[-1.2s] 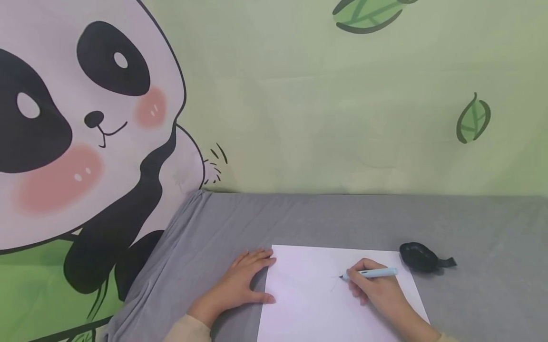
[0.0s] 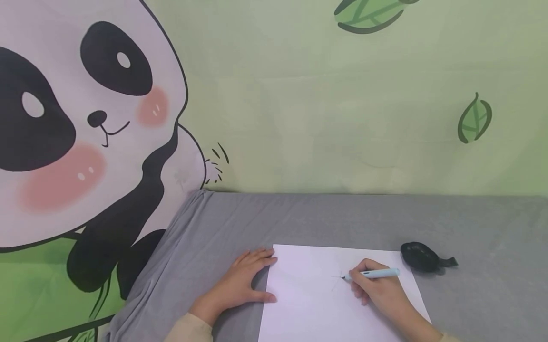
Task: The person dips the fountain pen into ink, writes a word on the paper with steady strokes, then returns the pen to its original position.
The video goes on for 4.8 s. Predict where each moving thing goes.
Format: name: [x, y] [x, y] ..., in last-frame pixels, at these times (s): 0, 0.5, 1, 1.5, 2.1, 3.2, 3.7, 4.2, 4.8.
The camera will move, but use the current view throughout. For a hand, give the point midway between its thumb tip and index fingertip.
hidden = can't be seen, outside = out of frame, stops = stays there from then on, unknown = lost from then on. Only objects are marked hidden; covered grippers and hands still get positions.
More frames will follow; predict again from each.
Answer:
light blue fountain pen: [372, 275] [373, 275] [374, 276] [377, 279] [380, 282] [388, 286] [390, 286] stops
right hand: [341, 266] [342, 266] [344, 268] [346, 271] [348, 273] [353, 277] [355, 279] [357, 278] [357, 275]

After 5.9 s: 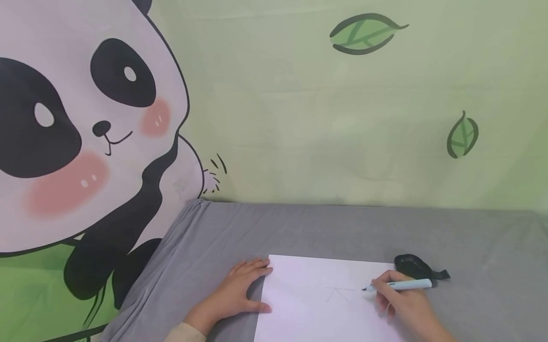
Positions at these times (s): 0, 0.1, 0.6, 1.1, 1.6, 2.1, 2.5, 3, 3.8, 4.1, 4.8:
light blue fountain pen: [398, 286] [401, 283] [417, 276] [435, 270] [451, 264] [464, 261] [469, 269] [465, 277] [456, 278] [454, 279] [451, 284]
right hand: [362, 275] [364, 272] [377, 264] [391, 257] [405, 249] [419, 246] [433, 249] [430, 259] [433, 260] [433, 262] [433, 274]

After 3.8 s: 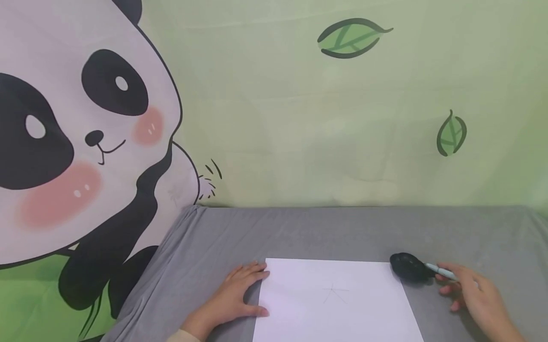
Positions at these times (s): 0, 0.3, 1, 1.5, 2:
light blue fountain pen: [450, 275] [448, 275] [445, 281] [440, 282] hidden
right hand: [427, 257] [427, 259] [428, 271] [427, 281] unknown

